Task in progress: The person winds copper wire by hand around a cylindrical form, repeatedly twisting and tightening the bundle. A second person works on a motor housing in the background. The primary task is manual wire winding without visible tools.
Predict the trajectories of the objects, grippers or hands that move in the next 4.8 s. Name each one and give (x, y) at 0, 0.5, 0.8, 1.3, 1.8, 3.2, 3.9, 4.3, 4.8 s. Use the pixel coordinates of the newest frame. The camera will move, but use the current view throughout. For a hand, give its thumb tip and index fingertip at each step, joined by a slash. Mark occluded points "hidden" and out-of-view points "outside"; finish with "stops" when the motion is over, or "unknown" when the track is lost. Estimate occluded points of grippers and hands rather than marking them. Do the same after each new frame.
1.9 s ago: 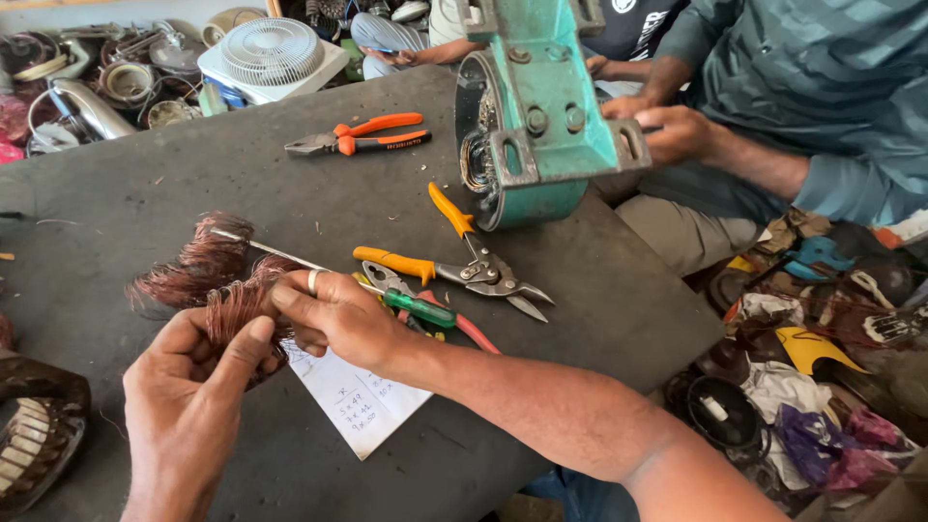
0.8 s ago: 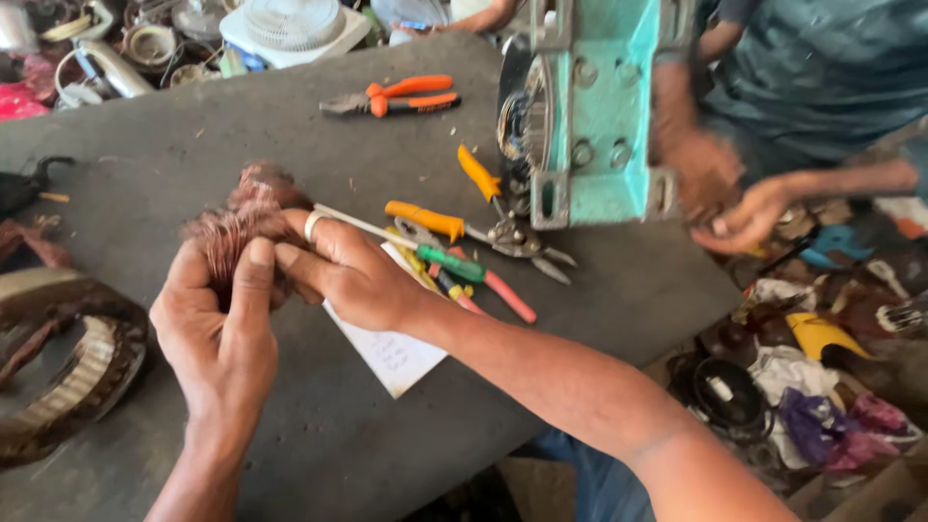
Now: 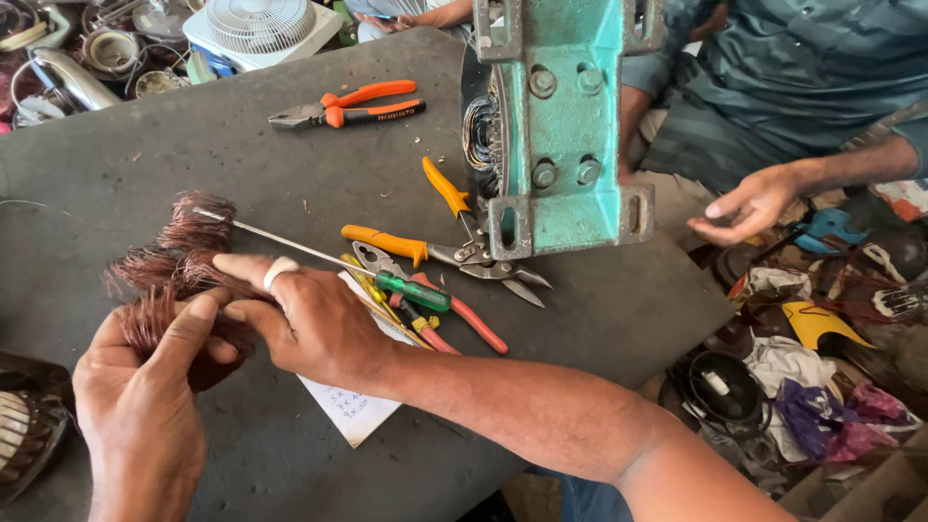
copper wire coil bundle: (177, 331) (167, 324) (159, 329) (161, 326) (157, 326) (151, 327) (162, 310) (179, 308) (198, 317)
left hand: (197, 301)/(198, 301) (201, 301)/(199, 295) (190, 301)/(175, 300) (192, 298)/(172, 302) (194, 301)/(179, 300) (189, 299)/(162, 307) (191, 289)/(181, 291) (199, 315)/(180, 296) (153, 336)/(153, 300)
right hand: (234, 305)/(223, 263) (210, 326)/(220, 340) (225, 322)/(226, 308) (227, 330)/(230, 307) (220, 326)/(230, 335) (225, 331)/(234, 317) (243, 335)/(236, 326) (242, 357)/(248, 329) (302, 288)/(280, 285)

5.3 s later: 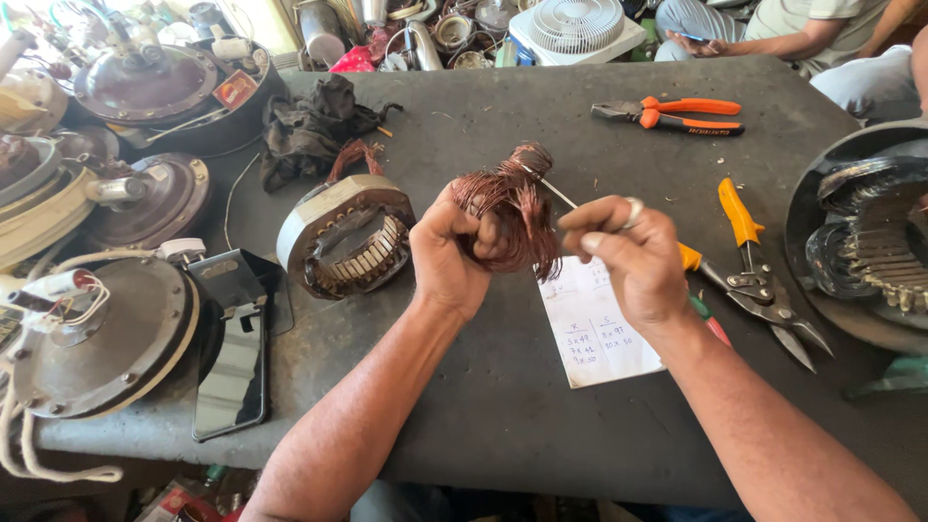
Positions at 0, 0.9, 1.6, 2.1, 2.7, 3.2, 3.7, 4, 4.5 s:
copper wire coil bundle: (508, 218) (512, 201) (507, 197) (506, 202) stops
left hand: (470, 220)/(484, 197) (531, 225)/(542, 180) (519, 207)/(504, 183) stops
right hand: (592, 239)/(571, 223) (538, 226)/(533, 223) (520, 249)/(526, 233) (524, 254)/(525, 241) (527, 240)/(523, 226) stops

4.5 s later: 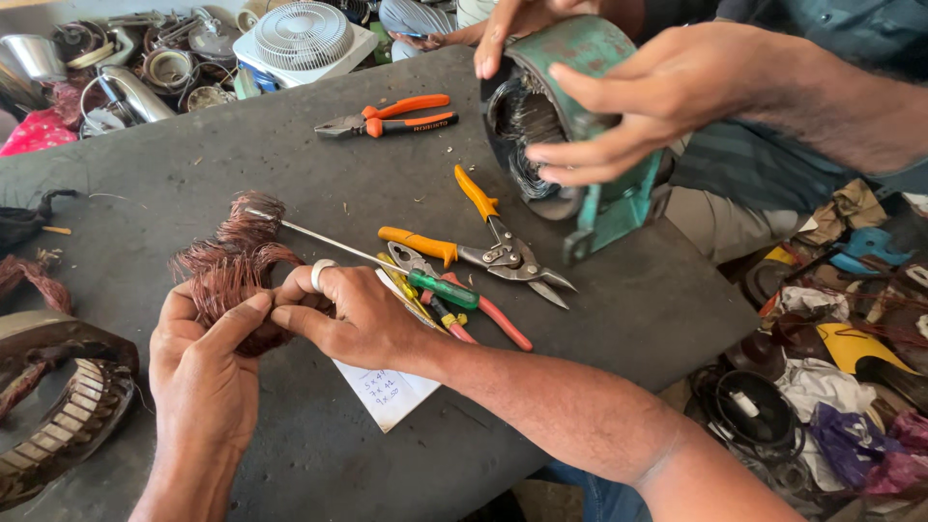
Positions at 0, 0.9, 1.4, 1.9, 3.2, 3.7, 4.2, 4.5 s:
copper wire coil bundle: (241, 293) (242, 300) (245, 295) (247, 290) (251, 290) (165, 333) (235, 322) (189, 340)
left hand: (251, 297)/(232, 271) (263, 301)/(240, 281) (266, 296)/(241, 282) (252, 294)/(235, 275) (268, 290)/(246, 275) (176, 339)/(153, 324) (247, 325)/(227, 305) (199, 345)/(183, 325)
right hand: (278, 318)/(277, 308) (292, 310)/(295, 314) (286, 323)/(288, 315) (286, 316)/(287, 311) (353, 278)/(365, 290) (392, 328)/(400, 335) (420, 323)/(424, 328) (426, 312)/(429, 316)

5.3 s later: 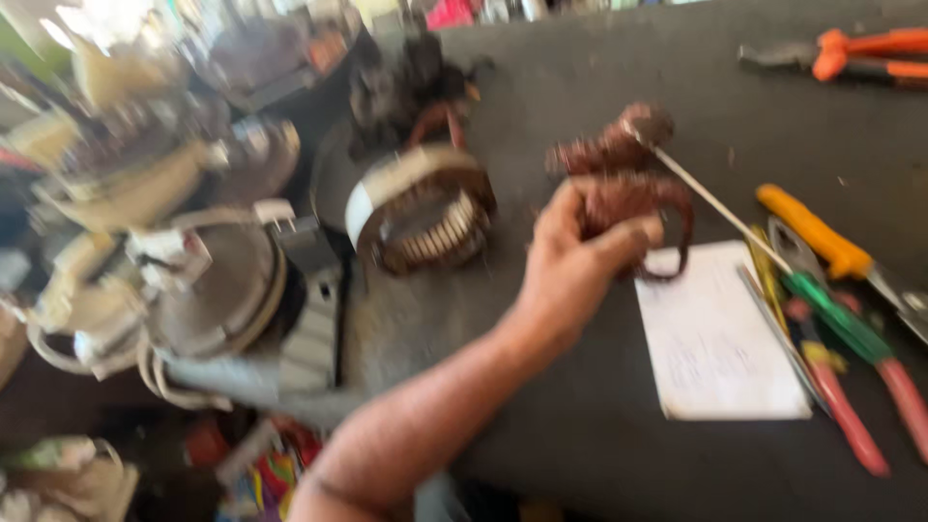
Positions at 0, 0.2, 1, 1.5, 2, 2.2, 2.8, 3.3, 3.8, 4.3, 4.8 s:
copper wire coil bundle: (634, 212) (623, 225) (633, 228) (609, 225) (617, 226) (608, 225) (610, 223) (604, 224) (613, 213) (619, 214) (624, 215)
left hand: (652, 220)/(629, 196) (630, 237)/(611, 214) (646, 256)/(637, 210) (619, 250)/(598, 213) (637, 266)/(624, 211) (626, 256)/(598, 210) (648, 271)/(610, 205) (637, 266)/(605, 207) (634, 270)/(607, 200) (634, 268)/(604, 196) (638, 271)/(614, 197)
right hand: (818, 322)/(815, 322) (904, 313)/(898, 311) (667, 240)/(647, 240) (640, 232)/(634, 231) (642, 234)/(636, 243) (668, 228)/(661, 236) (664, 241)/(656, 244) (683, 238)/(674, 243) (691, 230)/(674, 231) (676, 239)/(663, 238) (678, 234)/(668, 242)

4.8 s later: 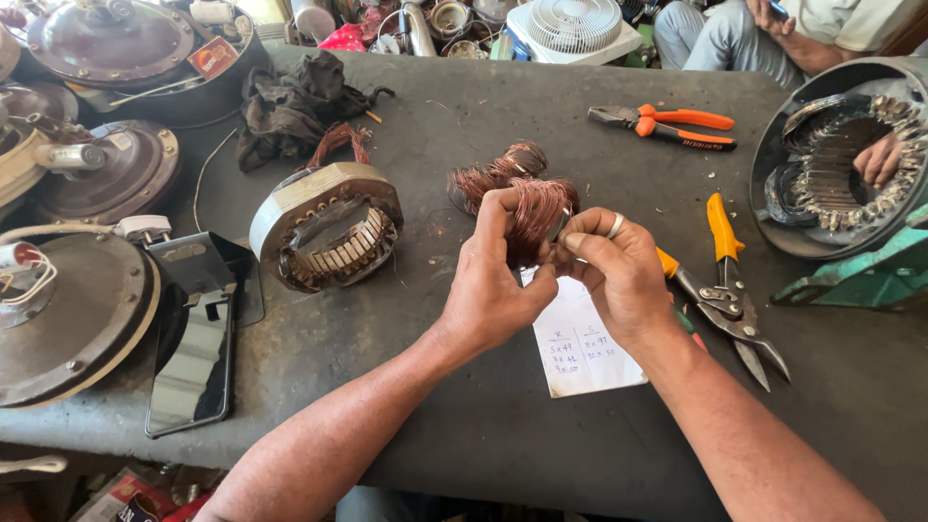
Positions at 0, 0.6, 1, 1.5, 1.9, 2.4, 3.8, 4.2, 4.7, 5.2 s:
left hand: (548, 260)/(533, 197) (550, 257)/(526, 197) (562, 261)/(530, 199) (554, 252)/(530, 189) (557, 264)/(529, 187) (546, 254)/(526, 192) (540, 243)/(521, 192) (536, 241)/(523, 194) (537, 245)/(527, 193) (548, 265)/(524, 186)

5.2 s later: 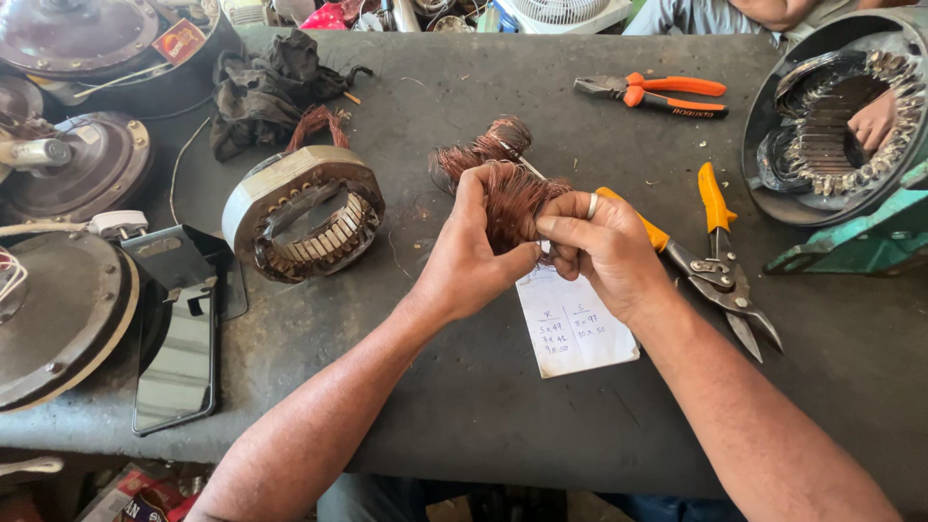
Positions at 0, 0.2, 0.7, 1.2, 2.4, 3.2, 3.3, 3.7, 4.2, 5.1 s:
left hand: (532, 249)/(505, 168) (533, 252)/(511, 176) (526, 228)/(498, 171) (530, 231)/(501, 172) (541, 239)/(506, 167) (538, 242)/(503, 169) (538, 240)/(500, 171) (544, 242)/(502, 168) (542, 244)/(500, 169) (531, 235)/(500, 169)
right hand: (552, 218)/(551, 222) (551, 215)/(554, 221) (575, 215)/(569, 218) (562, 215)/(556, 218) (583, 204)/(573, 220) (562, 214)/(556, 220) (574, 216)/(568, 222) (565, 213)/(552, 211) (556, 220)/(554, 223) (564, 211)/(551, 211)

